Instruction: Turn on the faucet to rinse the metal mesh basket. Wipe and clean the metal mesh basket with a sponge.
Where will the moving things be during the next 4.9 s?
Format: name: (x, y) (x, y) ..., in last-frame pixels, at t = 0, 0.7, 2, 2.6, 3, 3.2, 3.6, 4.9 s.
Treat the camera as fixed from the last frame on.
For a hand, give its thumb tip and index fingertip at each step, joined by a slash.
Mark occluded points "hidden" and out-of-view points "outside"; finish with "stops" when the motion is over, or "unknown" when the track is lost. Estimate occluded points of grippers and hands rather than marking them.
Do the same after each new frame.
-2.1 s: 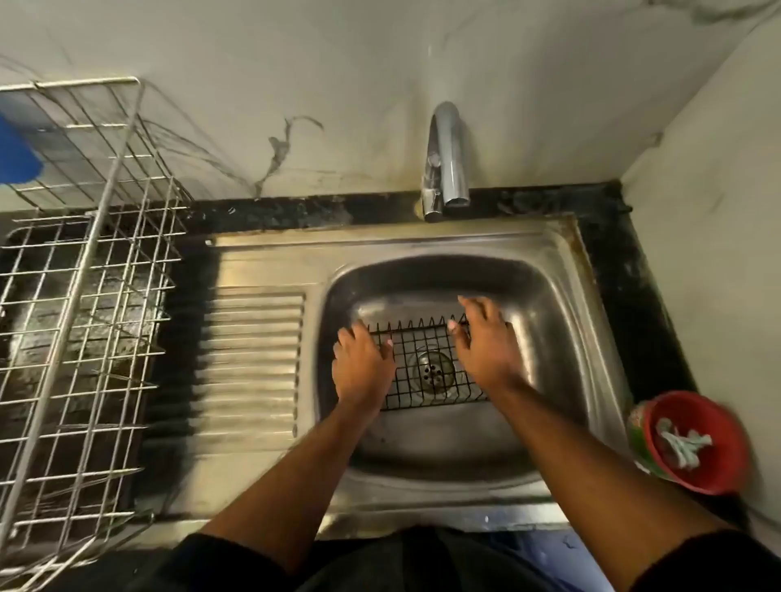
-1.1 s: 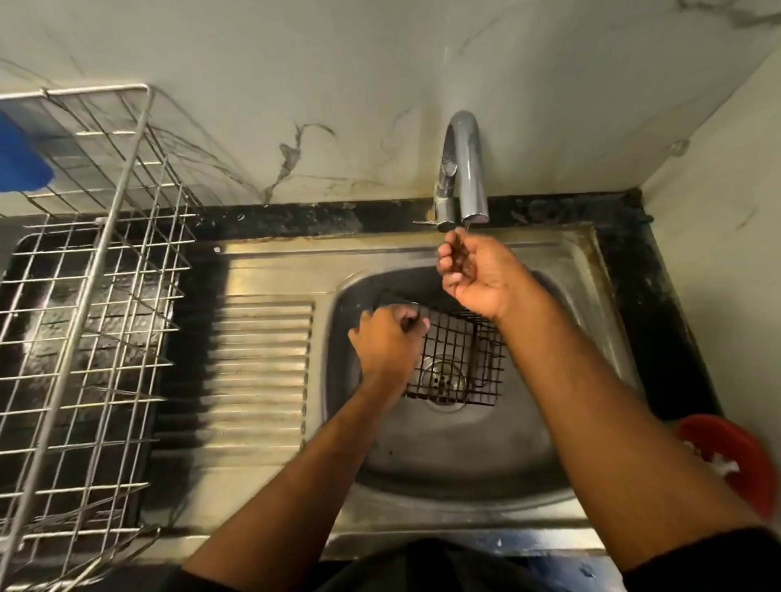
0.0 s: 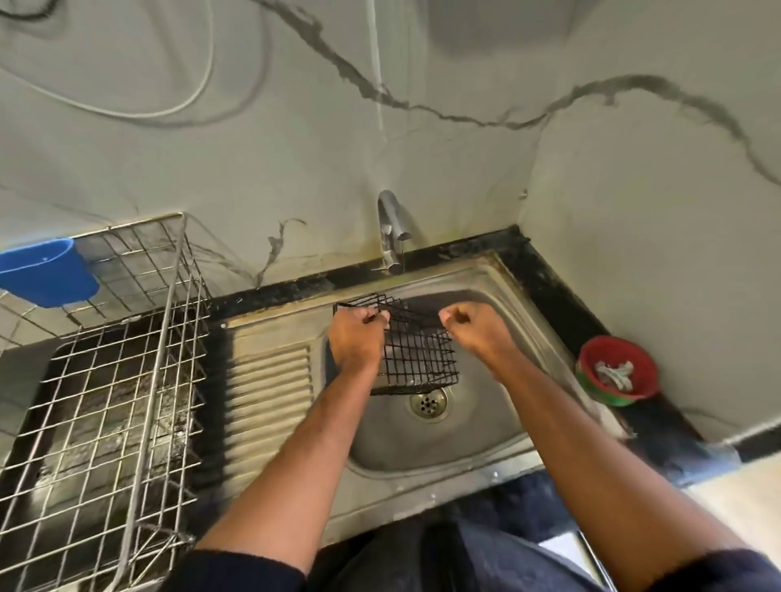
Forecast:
black wire mesh basket: (403, 345) (481, 358) (460, 353) (431, 345) (435, 345) (436, 343) (425, 351) (405, 330)
small pale green sponge: (615, 375) (609, 372) (467, 307) (452, 304) (445, 299) (442, 280) (440, 291) (425, 284)
left hand: (385, 310)/(379, 311) (491, 319)/(486, 326) (412, 320)/(419, 319) (382, 314)/(392, 326) (372, 308)/(394, 325) (370, 305)/(394, 323) (359, 316)/(388, 337) (331, 299)/(368, 319)
right hand: (443, 314)/(441, 319) (623, 373)/(617, 356) (480, 298)/(471, 276) (466, 301)/(450, 287) (473, 296)/(443, 277) (446, 303)/(426, 274) (463, 297)/(439, 273) (439, 292)/(424, 270)

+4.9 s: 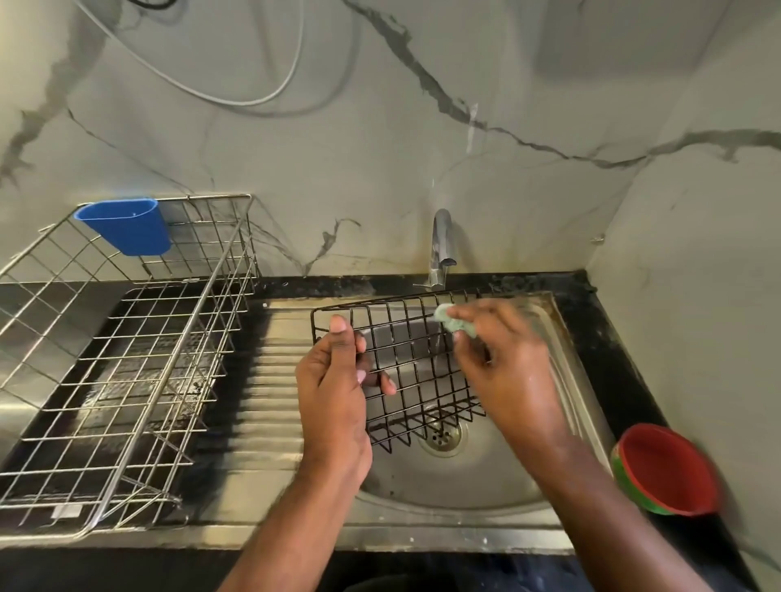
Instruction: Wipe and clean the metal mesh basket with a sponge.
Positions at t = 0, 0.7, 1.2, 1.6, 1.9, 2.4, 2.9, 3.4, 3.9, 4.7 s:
black wire mesh basket: (409, 369) (382, 361) (379, 357) (397, 340) (368, 353) (369, 360) (363, 358) (362, 362) (358, 368) (378, 393)
small pale green sponge: (453, 320) (441, 321) (409, 332) (345, 368) (429, 329) (428, 325) (388, 361) (354, 373) (344, 402) (429, 326)
left hand: (342, 317)/(374, 347) (312, 325)/(340, 341) (300, 323)/(328, 346) (297, 320)/(324, 343) (279, 324)/(309, 347) (276, 328)/(305, 347) (270, 336)/(301, 356) (272, 338)/(303, 354) (277, 340)/(308, 354) (337, 331)/(348, 383)
right hand: (461, 335)/(450, 308) (447, 339)/(438, 322) (425, 359)/(401, 333) (384, 384)/(348, 351) (452, 343)/(426, 319) (455, 350)/(434, 330) (412, 378)/(392, 359) (386, 404)/(358, 388) (384, 422)/(355, 415) (444, 338)/(434, 306)

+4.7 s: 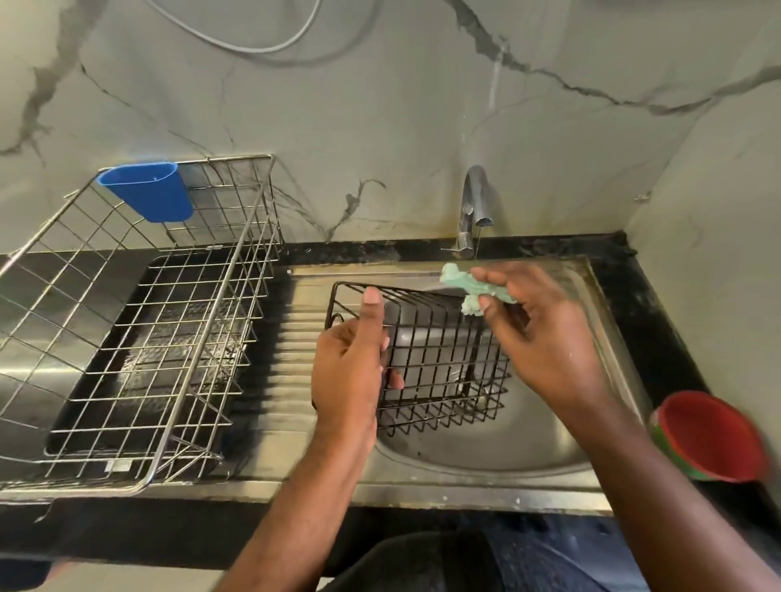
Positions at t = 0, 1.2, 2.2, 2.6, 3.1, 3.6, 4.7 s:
black wire mesh basket: (421, 356) (406, 348) (398, 343) (402, 335) (401, 337) (405, 334) (443, 344)
small pale green sponge: (472, 288) (464, 309) (400, 315) (497, 300) (415, 307) (490, 297) (482, 323)
left hand: (378, 293)/(389, 346) (358, 328)/(363, 375) (361, 325)/(360, 373) (336, 333)/(345, 370) (339, 330)/(351, 362) (339, 335)/(348, 360) (374, 328)/(382, 348)
right hand: (488, 300)/(477, 267) (493, 321)/(464, 299) (445, 326)/(404, 299) (528, 312)/(502, 298) (441, 336)/(413, 312) (523, 301)/(504, 271) (487, 313)/(478, 302)

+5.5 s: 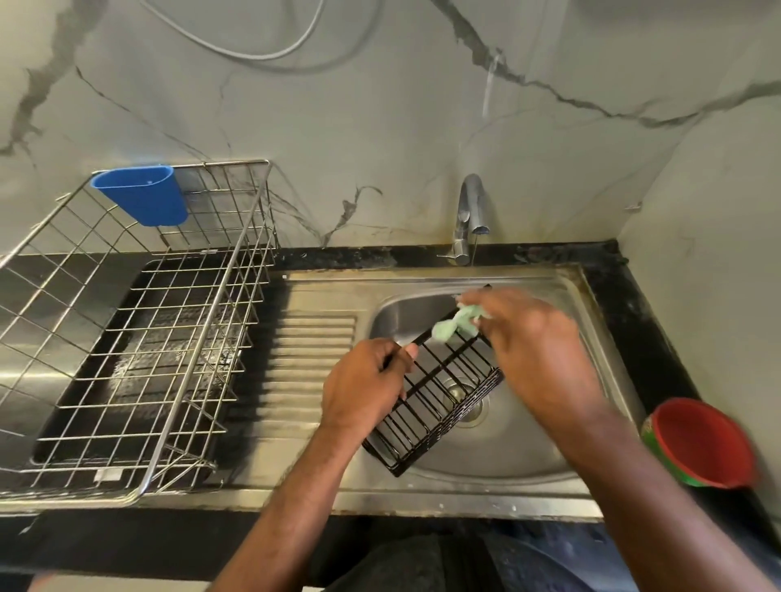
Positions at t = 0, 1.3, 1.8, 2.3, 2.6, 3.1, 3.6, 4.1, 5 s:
black wire mesh basket: (433, 388) (440, 363) (442, 365) (440, 366) (431, 358) (432, 357) (451, 368) (463, 387) (461, 392)
small pale green sponge: (458, 323) (504, 292) (424, 330) (422, 330) (484, 294) (484, 304) (527, 290) (542, 318) (509, 309)
left hand: (415, 341)/(409, 368) (411, 333)/(409, 355) (415, 330)/(413, 357) (411, 327)/(409, 348) (400, 327)/(399, 346) (402, 326)/(399, 352) (412, 340)/(404, 373) (412, 361)/(400, 405) (426, 319)/(444, 351)
right hand: (486, 322)/(463, 296) (515, 304)/(502, 270) (446, 360)/(418, 336) (462, 357)/(422, 333) (515, 309)/(482, 286) (519, 318)/(480, 298) (544, 294)/(533, 274) (548, 316)/(536, 311) (522, 333)/(509, 297)

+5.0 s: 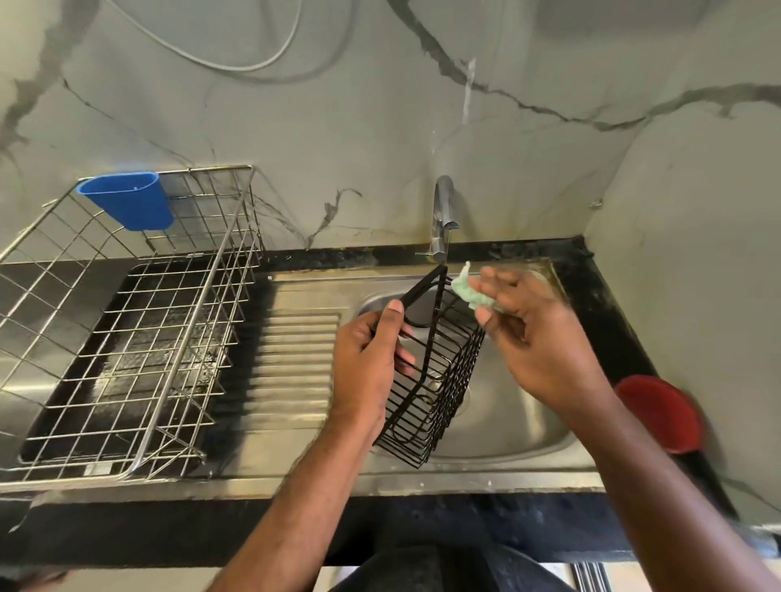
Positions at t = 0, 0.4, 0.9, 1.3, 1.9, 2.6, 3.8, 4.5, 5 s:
black wire mesh basket: (430, 366) (429, 356) (425, 334) (441, 330) (433, 340) (455, 342) (453, 328) (445, 324) (418, 324)
small pale green sponge: (471, 290) (446, 323) (430, 302) (483, 262) (428, 297) (465, 274) (449, 249) (490, 274) (455, 340)
left hand: (397, 302)/(414, 330) (396, 287)/(415, 316) (385, 271)/(405, 299) (386, 271)/(401, 299) (358, 279)/(368, 297) (355, 299)/(359, 312) (340, 297)/(345, 316) (328, 315)/(334, 332) (309, 325)/(315, 340)
right hand: (482, 312)/(471, 280) (463, 328)/(442, 297) (458, 302)/(428, 283) (511, 265)/(493, 243) (453, 308)/(436, 276) (494, 273)/(469, 249) (486, 254)/(454, 237) (523, 294)/(494, 270) (495, 359)/(452, 345)

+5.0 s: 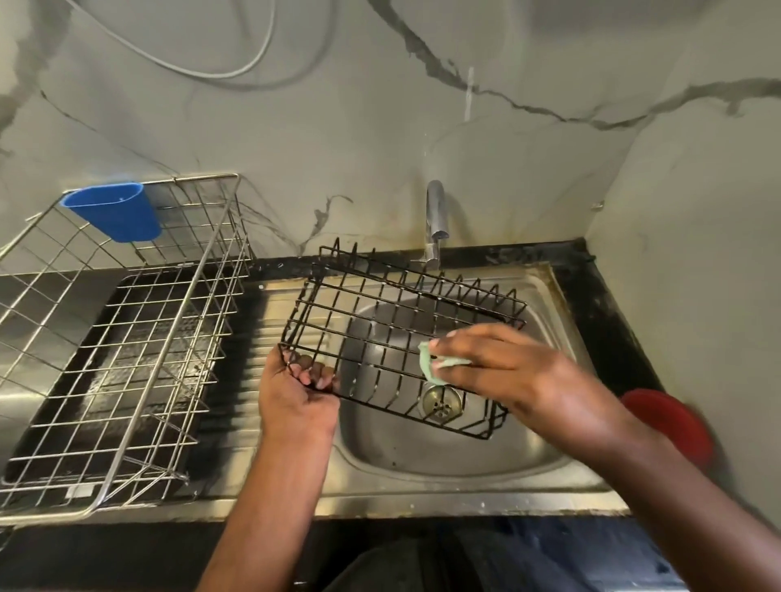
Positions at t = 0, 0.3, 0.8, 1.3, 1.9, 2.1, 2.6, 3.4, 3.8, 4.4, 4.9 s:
black wire mesh basket: (403, 342) (393, 349) (402, 359) (429, 367) (435, 357) (438, 356) (439, 393) (452, 379) (434, 375) (434, 365) (429, 366)
small pale green sponge: (437, 364) (461, 361) (494, 335) (496, 313) (482, 298) (484, 310) (450, 341) (412, 356) (465, 313) (441, 312) (490, 296)
left hand: (289, 345)/(291, 363) (288, 358)/(292, 374) (291, 348)/(295, 368) (332, 322)/(337, 350) (355, 318)/(363, 335) (370, 328)/(381, 341) (430, 309)/(418, 345) (392, 310)/(374, 350) (374, 311)/(356, 354) (371, 311)/(356, 353) (353, 315)/(336, 357)
right hand: (479, 385)/(433, 370) (502, 371)/(462, 361) (526, 352)/(490, 331) (514, 328)/(486, 298) (496, 287)/(476, 295) (490, 288)/(474, 311) (419, 343)/(421, 341) (430, 354)/(392, 338) (494, 320)/(461, 299) (475, 326)/(439, 302) (517, 309)/(488, 293)

